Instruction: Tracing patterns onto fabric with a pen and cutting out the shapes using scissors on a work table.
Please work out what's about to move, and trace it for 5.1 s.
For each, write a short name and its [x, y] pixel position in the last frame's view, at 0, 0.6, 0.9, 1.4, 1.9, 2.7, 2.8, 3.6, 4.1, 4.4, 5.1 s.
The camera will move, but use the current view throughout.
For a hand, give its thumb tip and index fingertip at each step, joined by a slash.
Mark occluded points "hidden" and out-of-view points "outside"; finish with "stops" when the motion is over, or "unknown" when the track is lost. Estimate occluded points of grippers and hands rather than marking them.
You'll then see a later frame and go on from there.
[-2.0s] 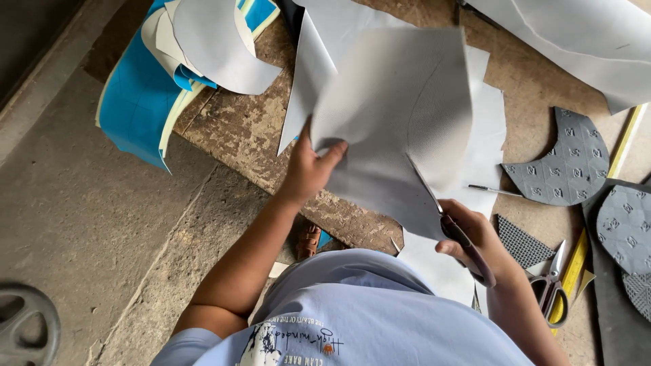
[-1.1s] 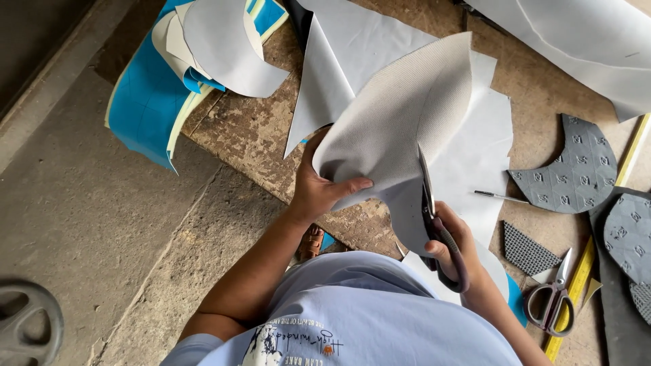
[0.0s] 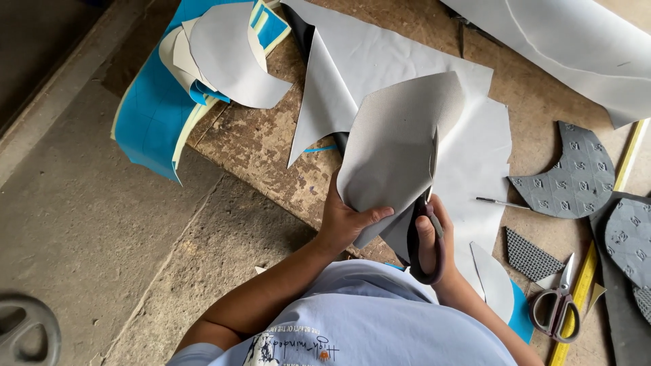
curved gray fabric piece: [395, 147] [395, 156] [395, 164] [329, 134] [213, 62] stops
maroon-handled scissors: [427, 208] [429, 186] [427, 177] [475, 198] [482, 291] [587, 356] [611, 357] stops
large gray fabric sheet: [392, 71] [392, 71] [392, 71] [392, 71] [392, 71] [477, 112] [468, 114] [491, 114] [501, 119] [493, 125] [472, 170]
black hexagonal embossed template: [631, 239] [631, 239] [631, 239] [631, 239] [631, 239] [631, 239] [631, 239] [644, 234] [648, 224] outside [537, 235]
left hand: [389, 216]/[359, 165] [383, 205]/[362, 162] [373, 203]/[361, 162] [296, 111]/[287, 69] [283, 122]/[272, 100] [387, 172]/[388, 144] [382, 172]/[382, 144] [376, 188]/[385, 172] [396, 204]/[413, 189] [385, 200]/[400, 179] [404, 203]/[405, 179]
right hand: [421, 219]/[411, 211] [416, 186]/[405, 179] [417, 169]/[407, 166] [483, 192]/[465, 186] [472, 276]/[491, 283] [620, 342]/[634, 360] [635, 312]/[642, 327] [641, 249]/outside [616, 238]/outside outside [546, 193]/[543, 198]

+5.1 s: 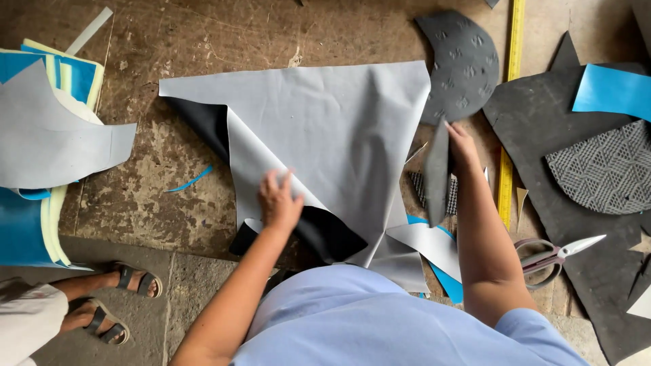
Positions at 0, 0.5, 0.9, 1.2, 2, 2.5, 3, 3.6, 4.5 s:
large gray fabric sheet: [320, 153] [308, 148] [257, 149] [248, 153] [310, 149] [298, 160] stops
black hexagonal embossed template: [438, 173] [392, 217] [375, 211] [360, 214] [384, 196] [241, 205] [243, 173] [244, 177] [244, 179]
black-capped pen: [415, 154] [408, 147] [385, 143] [381, 144] [333, 149] [297, 153] [276, 167] [279, 171] [273, 173]
left hand: [302, 196]/[291, 173] [260, 198]/[241, 191] [138, 219]/[124, 217] [157, 214]/[139, 209] [213, 210]/[205, 208] [213, 219]/[211, 211] [225, 182]/[224, 165] [223, 189]/[221, 172] [220, 188]/[217, 172]
right hand: [439, 121]/[443, 125] [394, 162]/[407, 163] [377, 154]/[394, 155] [377, 158]/[395, 159] [462, 137]/[456, 116] [313, 161]/[313, 172] [278, 189]/[292, 187] [283, 191]/[294, 189] [281, 194]/[291, 190]

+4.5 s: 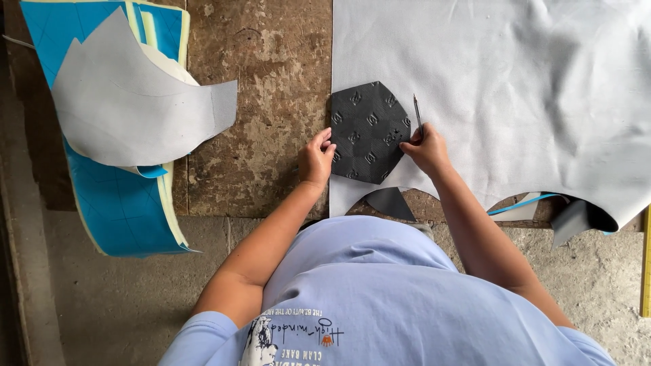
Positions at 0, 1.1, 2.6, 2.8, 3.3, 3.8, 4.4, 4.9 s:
black hexagonal embossed template: [368, 132] [369, 129] [369, 132] [369, 132] [369, 132] [369, 132] [404, 135] [459, 139]
black-capped pen: [418, 118] [432, 111] [416, 91] [430, 140] [401, 195] [388, 199] [444, 155] [513, 142]
left hand: [334, 147]/[331, 129] [384, 171]/[378, 132] [380, 173]/[387, 125] [381, 173]/[388, 125] [375, 166]/[390, 121] [373, 167]/[389, 122] [388, 155]/[385, 128] [427, 157]/[439, 134]
right hand: [403, 145]/[414, 139] [426, 113]/[426, 113] [403, 88]/[400, 91] [421, 136]/[419, 138] [384, 187]/[379, 187] [379, 201]/[378, 200] [432, 139]/[448, 135] [482, 150]/[501, 136]

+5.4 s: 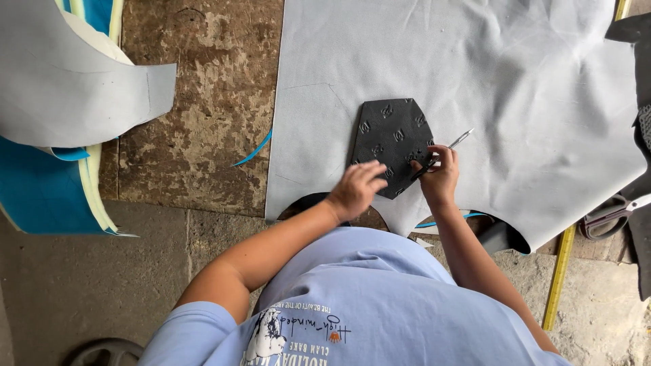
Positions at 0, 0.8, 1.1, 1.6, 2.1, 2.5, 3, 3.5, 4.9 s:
black-capped pen: [444, 154] [457, 155] [389, 142] [366, 127] [394, 70] [456, 81] [452, 168] [435, 197] [379, 205]
left hand: [380, 183]/[388, 180] [403, 186]/[407, 162] [404, 184]/[406, 160] [404, 180]/[407, 160] [406, 181]/[410, 157] [406, 184]/[410, 160] [400, 183]/[405, 160] [380, 168]/[400, 157] [364, 171]/[401, 156]
right hand: [412, 162]/[430, 149] [445, 133]/[441, 126] [372, 150]/[370, 144] [352, 141]/[355, 140] [379, 79]/[381, 83] [439, 81]/[439, 83] [443, 158]/[446, 165] [426, 185]/[423, 183] [368, 195]/[364, 192]

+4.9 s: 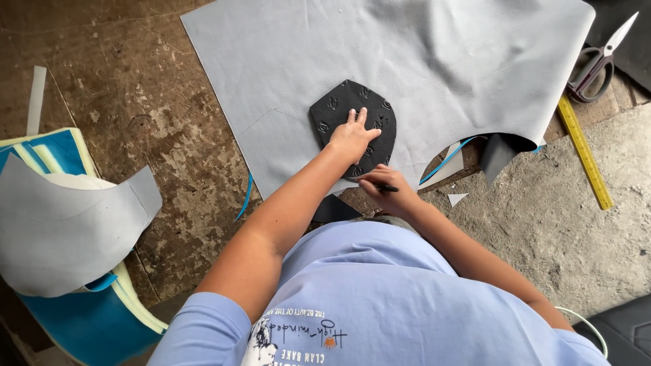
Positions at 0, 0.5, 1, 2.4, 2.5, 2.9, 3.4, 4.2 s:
maroon-handled scissors: hidden hidden hidden hidden hidden [511, 67] [494, 163] [346, 206]
large gray fabric sheet: [387, 71] [387, 71] [387, 71] [387, 71] [387, 71] [387, 71] [387, 71] [348, 85]
black hexagonal embossed template: [353, 127] [349, 133] [337, 134] outside stops
black-capped pen: [376, 184] [422, 176] [420, 177] outside stops
left hand: [353, 164]/[376, 133] [335, 124]/[336, 84] [341, 118]/[334, 85] [310, 188]/[287, 167] [313, 187]/[289, 165] [315, 187]/[293, 164] [324, 196]/[321, 185] [319, 184]/[315, 190]
right hand: [360, 180]/[356, 180] [426, 167]/[424, 165] [431, 177]/[430, 169] [547, 79]/[568, 72] [529, 66]/[539, 65] [506, 86]/[526, 61] [474, 155]/[479, 140] [335, 202]/[338, 212]

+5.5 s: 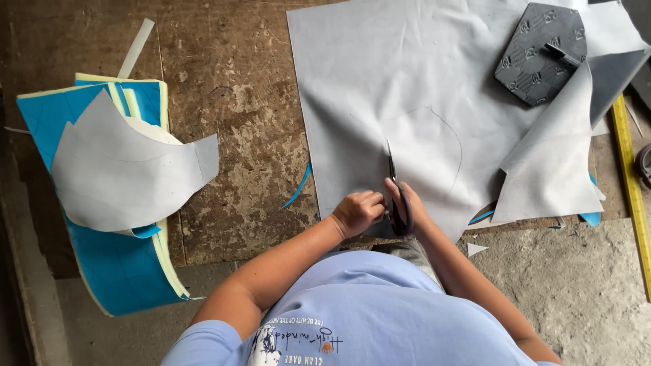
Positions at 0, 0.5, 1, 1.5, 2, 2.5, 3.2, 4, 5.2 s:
maroon-handled scissors: [395, 191] [393, 166] [403, 180] [403, 174] [397, 159] [383, 144] [375, 108] [360, 112] [511, 182]
large gray fabric sheet: [442, 117] [441, 108] [438, 99] stops
left hand: [385, 209]/[374, 213] [382, 209]/[375, 213] [374, 209]/[384, 189] [376, 211]/[386, 192] [376, 213]/[386, 194] [377, 215]/[388, 196] [376, 215]/[386, 197] [376, 213]/[386, 197] [360, 142]/[344, 118]
right hand: [387, 175]/[390, 196] [384, 150]/[388, 171] [390, 173]/[393, 185] [390, 169]/[396, 181] [385, 162]/[395, 170] [370, 151]/[381, 155] [373, 126]/[373, 118] [363, 130]/[357, 123] [498, 185]/[495, 186]

